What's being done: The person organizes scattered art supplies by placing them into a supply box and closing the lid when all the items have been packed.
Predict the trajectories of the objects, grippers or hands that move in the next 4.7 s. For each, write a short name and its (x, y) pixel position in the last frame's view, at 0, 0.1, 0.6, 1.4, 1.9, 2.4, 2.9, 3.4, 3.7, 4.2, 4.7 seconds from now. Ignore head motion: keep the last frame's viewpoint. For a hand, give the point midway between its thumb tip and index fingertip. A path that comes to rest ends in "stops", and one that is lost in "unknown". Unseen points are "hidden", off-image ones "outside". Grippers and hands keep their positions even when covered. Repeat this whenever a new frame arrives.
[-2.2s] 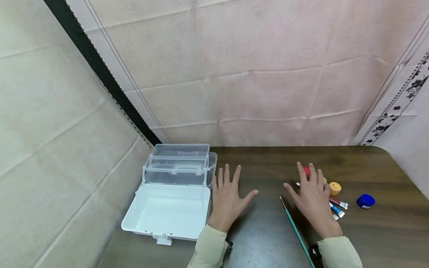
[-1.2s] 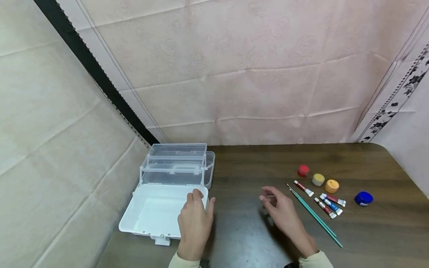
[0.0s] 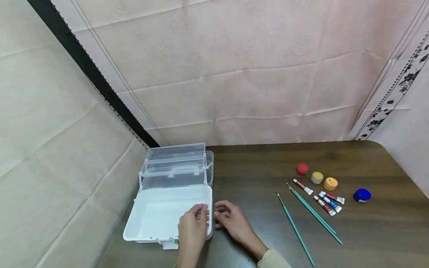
white supply box with clear trays: (173, 193) (174, 193) (181, 194) (194, 197) (202, 196) (215, 191) (228, 187) (234, 184) stops
left hand: (205, 207) (207, 207) (218, 203) (192, 212) (161, 223) (173, 209) (185, 199) (191, 194) (195, 193) (196, 193) (203, 184)
right hand: (212, 210) (212, 210) (221, 208) (239, 205) (249, 205) (257, 207) (268, 208) (274, 205) (278, 205) stops

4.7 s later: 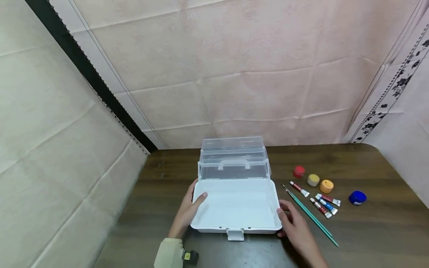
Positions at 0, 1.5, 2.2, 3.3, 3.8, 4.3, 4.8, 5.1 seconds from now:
right hand: (275, 206) (296, 185) (298, 173) (297, 175) (298, 174) (298, 174) (297, 171) (296, 170)

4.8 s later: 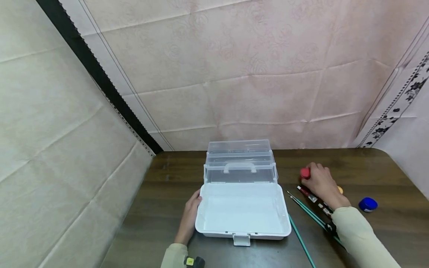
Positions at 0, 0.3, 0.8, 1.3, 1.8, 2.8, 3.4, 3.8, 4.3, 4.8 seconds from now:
red paint jar: (305, 173) (305, 172) (304, 172) (301, 173) (295, 174) (278, 176) (269, 178) (265, 177) (261, 176) (260, 177)
right hand: (305, 176) (304, 174) (302, 174) (299, 175) (293, 176) (277, 178) (267, 180) (263, 179) (259, 178) (257, 179)

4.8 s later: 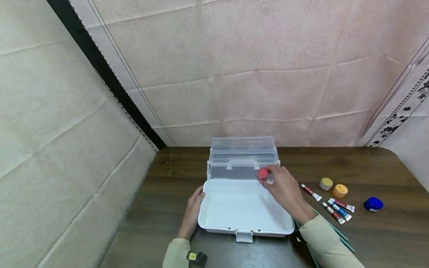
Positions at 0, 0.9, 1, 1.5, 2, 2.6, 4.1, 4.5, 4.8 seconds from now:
red paint jar: (263, 175) (263, 174) (263, 173) (263, 172) (263, 173) (263, 172) (265, 164) stops
right hand: (261, 177) (261, 177) (261, 177) (261, 178) (263, 179) (254, 186) (256, 177) (257, 179) (267, 177)

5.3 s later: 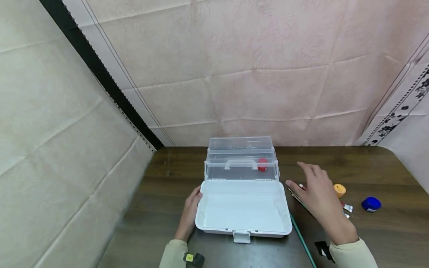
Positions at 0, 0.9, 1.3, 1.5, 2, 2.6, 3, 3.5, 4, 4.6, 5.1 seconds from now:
pale yellow paint jar: hidden (324, 183) (324, 183) (324, 183) (323, 182) (323, 181) (324, 177) (314, 176) (298, 177) (282, 177) (275, 178)
right hand: (292, 173) (322, 178) (324, 180) (324, 182) (323, 184) (321, 182) (321, 178) (312, 178) (295, 179) (279, 179) (272, 180)

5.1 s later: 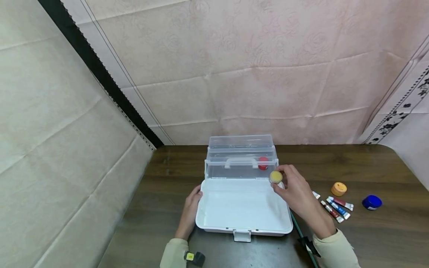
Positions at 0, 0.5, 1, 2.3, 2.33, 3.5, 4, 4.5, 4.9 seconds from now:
pale yellow paint jar: (276, 177) (273, 176) (266, 175) (254, 175) (254, 175) (254, 174) (254, 172) (253, 169) (252, 166)
right hand: (273, 179) (270, 177) (263, 178) (255, 176) (255, 176) (250, 187) (249, 186) (249, 182) (248, 180)

